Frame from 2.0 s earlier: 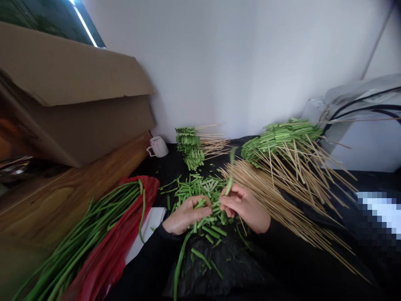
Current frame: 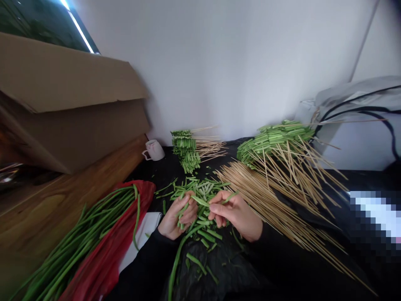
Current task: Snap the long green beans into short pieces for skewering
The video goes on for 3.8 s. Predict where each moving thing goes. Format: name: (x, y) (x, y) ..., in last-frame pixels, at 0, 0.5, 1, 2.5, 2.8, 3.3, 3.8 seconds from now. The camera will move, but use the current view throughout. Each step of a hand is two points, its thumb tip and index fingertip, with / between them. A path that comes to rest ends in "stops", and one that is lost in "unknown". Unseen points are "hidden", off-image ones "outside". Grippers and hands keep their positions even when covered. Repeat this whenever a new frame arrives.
long curved green bean: (184, 240) (184, 240) (184, 240) (184, 240) (184, 240) (194, 240) (196, 216)
handful of short bean pieces: (183, 211) (183, 210) (194, 208) (171, 203) (180, 201) (186, 218) (179, 212)
left hand: (193, 196)/(191, 205) (193, 196)/(194, 197) (208, 217)/(205, 219) (180, 188)/(178, 189) (195, 204)/(197, 200) (196, 236)/(197, 235) (193, 205)/(194, 210)
right hand: (208, 207)/(211, 209) (208, 216)/(209, 214) (211, 205)/(213, 206) (223, 210)/(219, 213) (217, 205)/(213, 202) (228, 189)/(222, 185) (210, 211)/(211, 213)

